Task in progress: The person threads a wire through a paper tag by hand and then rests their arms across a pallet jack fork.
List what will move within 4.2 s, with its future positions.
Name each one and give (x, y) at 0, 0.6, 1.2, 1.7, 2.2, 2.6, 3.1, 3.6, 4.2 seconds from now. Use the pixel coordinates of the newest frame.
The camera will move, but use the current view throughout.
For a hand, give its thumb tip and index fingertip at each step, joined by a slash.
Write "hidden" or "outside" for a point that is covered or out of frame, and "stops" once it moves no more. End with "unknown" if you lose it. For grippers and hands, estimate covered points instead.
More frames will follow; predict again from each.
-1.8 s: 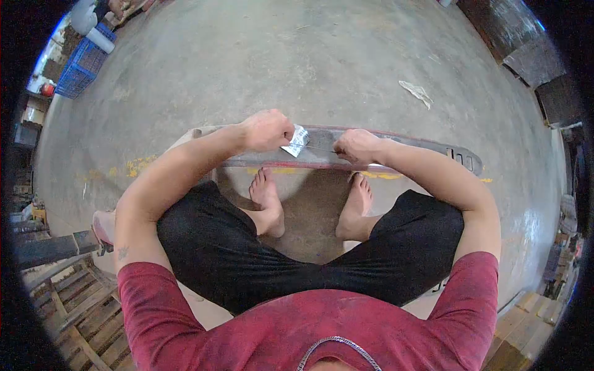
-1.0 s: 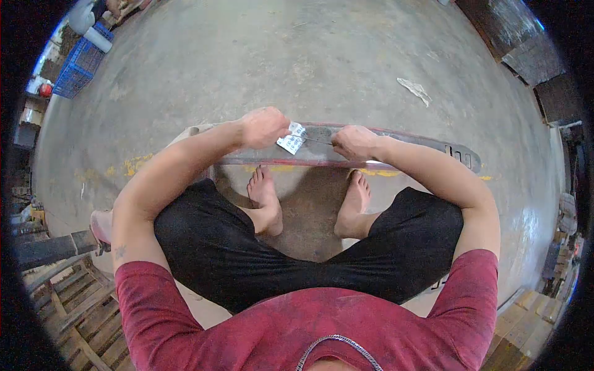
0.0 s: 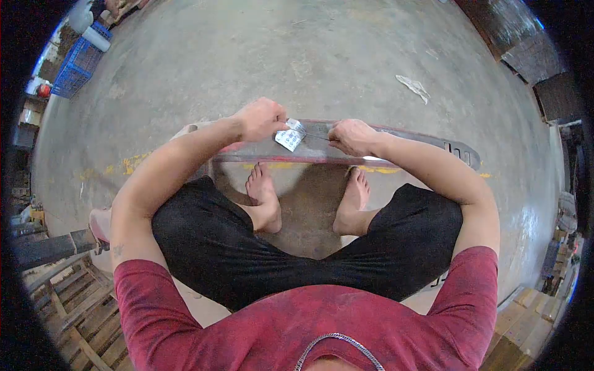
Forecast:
thin metal wire: (310, 135) (310, 133) (307, 140) (307, 147) (302, 154) stops
left hand: (285, 129)/(279, 125) (283, 122)/(276, 125) (290, 121)/(278, 117) (284, 114)/(279, 114) (285, 116)/(277, 114) (282, 112)/(277, 113) (278, 116)/(278, 113) stops

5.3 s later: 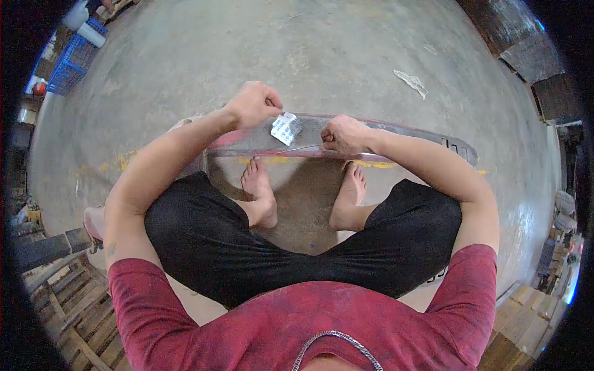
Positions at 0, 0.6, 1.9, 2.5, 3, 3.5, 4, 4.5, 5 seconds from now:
thin metal wire: (301, 148) (300, 147) (301, 146) (298, 146) (297, 141) (295, 122) (290, 110) (287, 102) (291, 112)
left hand: (276, 113)/(276, 109) (276, 114)/(276, 109) (278, 117)/(276, 114) (280, 118)/(273, 115) (285, 120)/(268, 117) (291, 142)/(293, 137) (294, 141)/(296, 135) (304, 117)/(306, 113) (300, 109)/(301, 103)
right hand: (327, 148)/(332, 142) (327, 147)/(332, 143) (325, 146)/(329, 142) (322, 147)/(328, 143) (318, 138)/(327, 137) (307, 120)/(314, 129) (317, 95)/(314, 104) (306, 134)/(306, 133) (305, 144)/(319, 150)

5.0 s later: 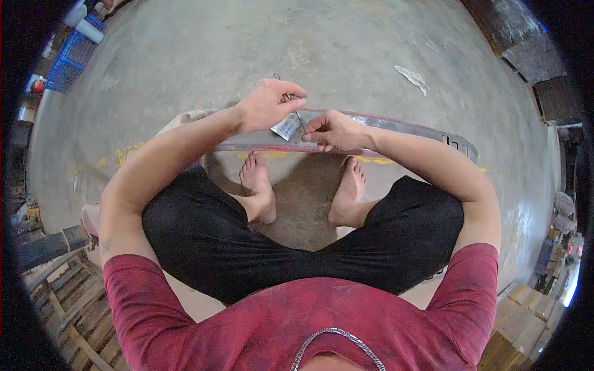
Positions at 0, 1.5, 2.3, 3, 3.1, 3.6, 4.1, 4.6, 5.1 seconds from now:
thin metal wire: (292, 106) (293, 104) (292, 105) (291, 103) (291, 103) (291, 102) (291, 94) (290, 87) (294, 94)
left hand: (301, 104)/(302, 98) (300, 115)/(302, 107) (294, 101)/(297, 99) (288, 96)/(294, 91) (287, 95)/(293, 90) (289, 96)/(291, 91) (299, 106)/(297, 102) (296, 105)/(298, 101) (287, 108)/(289, 100)
right hand: (306, 139)/(319, 145) (305, 138)/(316, 147) (306, 138)/(311, 145) (305, 138)/(314, 145) (305, 138)/(315, 145) (305, 139)/(317, 144) (305, 136)/(314, 143) (304, 136)/(311, 143) (312, 128)/(317, 132)

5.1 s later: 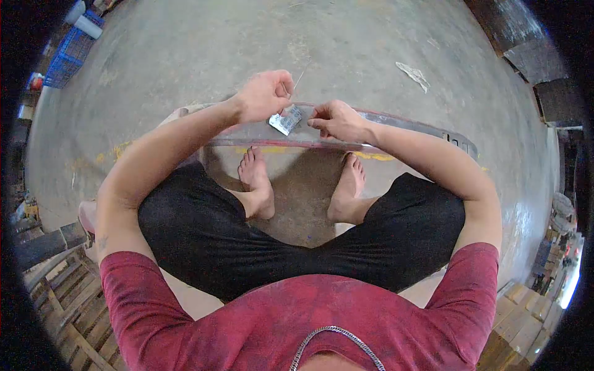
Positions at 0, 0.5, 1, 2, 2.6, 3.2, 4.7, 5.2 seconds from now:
thin metal wire: (293, 89) (291, 89) (289, 101) (299, 103) (296, 110) (296, 112) (298, 130) (295, 131)
left hand: (285, 102)/(288, 95) (278, 102)/(281, 88) (277, 97)/(276, 95) (281, 96)/(281, 96) (280, 96)/(279, 98) (281, 101)/(279, 99) (272, 131)/(269, 127) (267, 132)/(264, 127)
right hand: (310, 123)/(316, 127) (309, 130)/(317, 134) (309, 131)/(317, 134) (319, 116)/(319, 112) (314, 127)/(318, 127) (313, 127)/(319, 129) (320, 137)/(321, 133) (318, 138)/(321, 138)

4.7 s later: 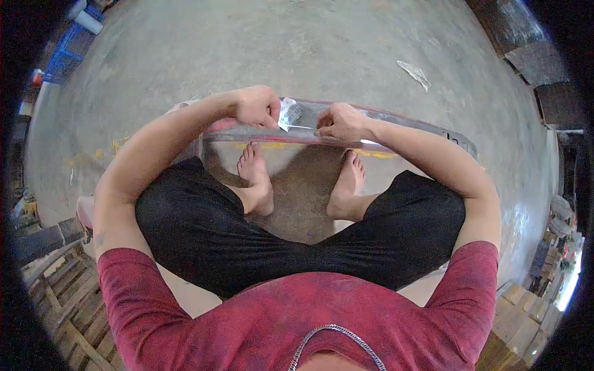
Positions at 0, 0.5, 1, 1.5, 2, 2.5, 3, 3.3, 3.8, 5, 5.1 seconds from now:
thin metal wire: (298, 127) (296, 127) (296, 127) (292, 122) (292, 119) (293, 118) (291, 117) (279, 122) (287, 126) (288, 123) (280, 126)
left hand: (272, 128)/(269, 124) (267, 128)/(264, 123) (269, 128)/(263, 122) (284, 125)/(277, 123) (287, 122)/(276, 120) (285, 120)/(274, 119) (285, 119)/(274, 118) (288, 120)/(282, 120) (293, 124)/(288, 122) (298, 122)/(293, 121) (297, 115)/(294, 114)
right hand: (320, 135)/(321, 130) (319, 135)/(321, 135) (321, 135)/(326, 137) (311, 129)/(315, 130) (309, 123)/(316, 128) (310, 124)/(314, 129) (311, 120)/(312, 123) (314, 105)/(314, 110) (312, 99)/(311, 104) (310, 114)/(314, 117) (309, 109)/(315, 115)

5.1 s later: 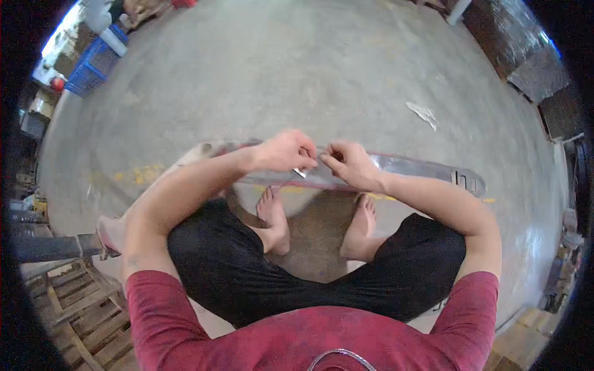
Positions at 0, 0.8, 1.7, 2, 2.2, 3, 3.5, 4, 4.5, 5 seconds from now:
thin metal wire: (297, 173) (308, 155) (291, 170) (309, 168) (313, 174) (309, 182) (312, 168) (309, 163) (313, 164) (314, 175)
left hand: (313, 163)/(309, 161) (303, 149)/(303, 147) (311, 149)/(311, 148) (318, 147)/(315, 147) (316, 142)/(311, 145) (293, 172)/(287, 172) (297, 151)/(289, 153) (296, 126)/(292, 133) (296, 140)/(287, 144) (293, 161)/(283, 160)
right hand: (324, 157)/(329, 162) (312, 171)/(318, 176) (332, 201)/(332, 195) (329, 198)/(337, 191) (313, 192)/(321, 188) (327, 194)/(332, 191) (327, 189)/(335, 187) (324, 193)/(329, 198) (332, 191)/(339, 192) (336, 194)/(344, 189)

